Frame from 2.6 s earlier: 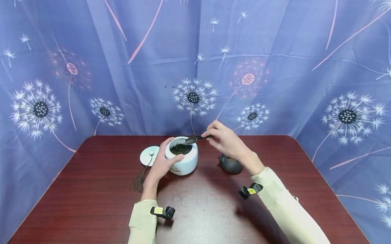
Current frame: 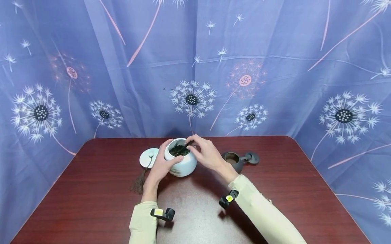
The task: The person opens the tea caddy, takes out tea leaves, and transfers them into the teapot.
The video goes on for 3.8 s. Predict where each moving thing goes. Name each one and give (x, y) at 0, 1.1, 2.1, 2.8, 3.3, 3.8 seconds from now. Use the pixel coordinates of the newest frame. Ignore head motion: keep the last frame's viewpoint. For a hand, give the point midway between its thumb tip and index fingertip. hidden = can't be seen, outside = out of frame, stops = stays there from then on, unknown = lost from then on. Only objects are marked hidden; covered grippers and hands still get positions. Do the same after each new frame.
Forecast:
dark wooden tea scoop: (186, 146) (194, 140) (222, 135) (237, 138) (245, 143) (250, 147)
right hand: (188, 145) (206, 136) (235, 132) (251, 135) (258, 139) (262, 143)

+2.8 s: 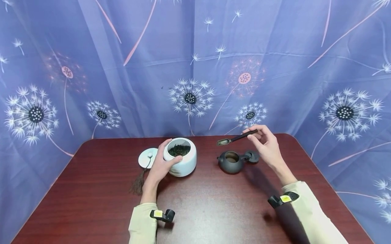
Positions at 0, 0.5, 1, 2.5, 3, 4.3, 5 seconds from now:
dark wooden tea scoop: (237, 138) (244, 142) (250, 146) (242, 145) (225, 137) (194, 138) (185, 142)
right hand: (251, 134) (258, 138) (262, 142) (249, 140) (235, 131) (202, 132) (191, 138)

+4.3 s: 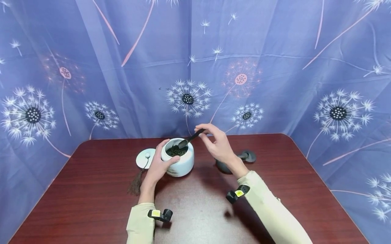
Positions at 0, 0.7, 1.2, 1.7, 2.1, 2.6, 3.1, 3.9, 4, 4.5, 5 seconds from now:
dark wooden tea scoop: (191, 138) (183, 142) (181, 143) (179, 144) (181, 142) (185, 141) (191, 140) (211, 134) (215, 134) (228, 136) (238, 139)
right hand: (200, 132) (188, 138) (184, 140) (182, 142) (185, 140) (194, 136) (203, 133) (224, 129) (227, 129) (241, 130) (251, 133)

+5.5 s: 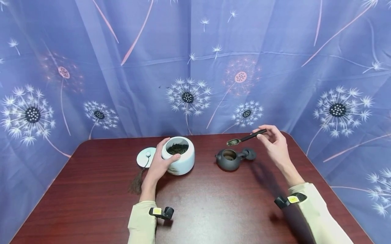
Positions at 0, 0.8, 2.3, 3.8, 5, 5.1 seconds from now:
dark wooden tea scoop: (247, 138) (244, 146) (276, 145) (273, 161) (271, 166) (271, 166)
right hand: (259, 132) (253, 140) (286, 142) (279, 167) (273, 173) (273, 174)

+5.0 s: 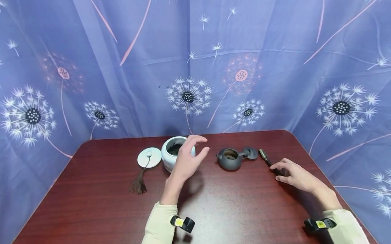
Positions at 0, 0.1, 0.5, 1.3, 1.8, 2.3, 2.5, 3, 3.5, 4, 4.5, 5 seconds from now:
dark clay teapot lid: (250, 153) (250, 153) (250, 153) (250, 153) (250, 153) (251, 153) (251, 154) (254, 153) (255, 151) (246, 147) (234, 152) (230, 154)
left hand: (210, 145) (214, 147) (222, 155) (227, 159) stops
right hand: (275, 173) (275, 174) (275, 173) (266, 161) (257, 153) (252, 152) (251, 153) (251, 155) (253, 153) (246, 150) (236, 153) (232, 156)

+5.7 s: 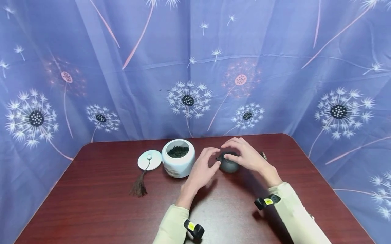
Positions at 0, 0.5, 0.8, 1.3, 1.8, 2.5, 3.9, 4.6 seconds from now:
white tea caddy lid with tassel: (149, 160) (149, 160) (149, 160) (149, 160) (149, 160) (151, 159) (147, 146) (161, 141)
left hand: (222, 156) (210, 147) (191, 141) (171, 139) (161, 143) (158, 153) (153, 143) (166, 139)
right hand: (225, 153) (219, 149) (210, 151) (200, 154) (192, 155) (189, 156) unknown

